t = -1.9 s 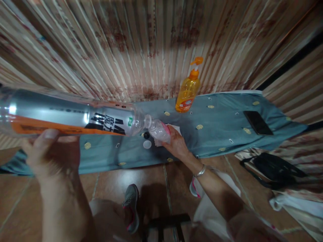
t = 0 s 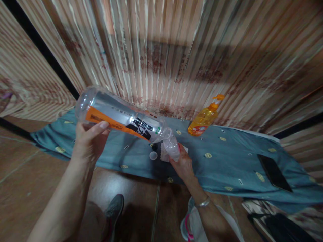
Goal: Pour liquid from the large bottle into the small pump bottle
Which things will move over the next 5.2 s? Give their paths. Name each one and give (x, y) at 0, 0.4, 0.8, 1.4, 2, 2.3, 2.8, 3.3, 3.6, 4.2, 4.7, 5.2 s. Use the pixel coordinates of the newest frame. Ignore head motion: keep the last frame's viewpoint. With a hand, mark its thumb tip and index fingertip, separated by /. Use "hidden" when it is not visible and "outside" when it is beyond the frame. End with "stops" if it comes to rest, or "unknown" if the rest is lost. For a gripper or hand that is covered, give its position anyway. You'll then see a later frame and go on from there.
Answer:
left hand: (111, 120)/(97, 99) (112, 119)/(103, 106) (114, 119)/(104, 104) (113, 119)/(103, 107) (111, 120)/(101, 106) (112, 120)/(104, 106) (112, 120)/(101, 106) (111, 121)/(101, 106) (110, 121)/(94, 98) stops

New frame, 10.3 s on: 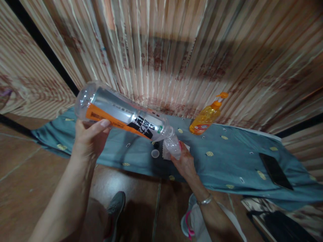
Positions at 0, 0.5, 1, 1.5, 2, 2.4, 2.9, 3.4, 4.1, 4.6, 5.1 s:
left hand: (113, 118)/(92, 92) (112, 119)/(90, 92) (113, 119)/(89, 91) (112, 119)/(90, 93) (112, 119)/(89, 92) (112, 118)/(91, 92) (112, 119)/(93, 94) (112, 119)/(90, 94) (114, 119)/(82, 84) (116, 118)/(78, 78) (118, 117)/(80, 76)

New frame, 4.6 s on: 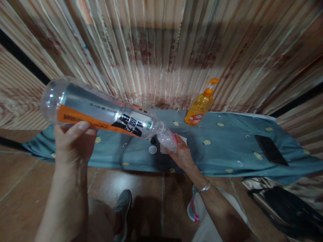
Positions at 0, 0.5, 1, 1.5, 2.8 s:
large clear bottle with silver and orange label: (99, 112) (100, 109) (100, 109) (103, 108) (111, 107)
left hand: (94, 120)/(42, 81) (97, 118)/(43, 78) (97, 118)/(43, 75) (102, 117)/(48, 75) (105, 118)/(71, 84)

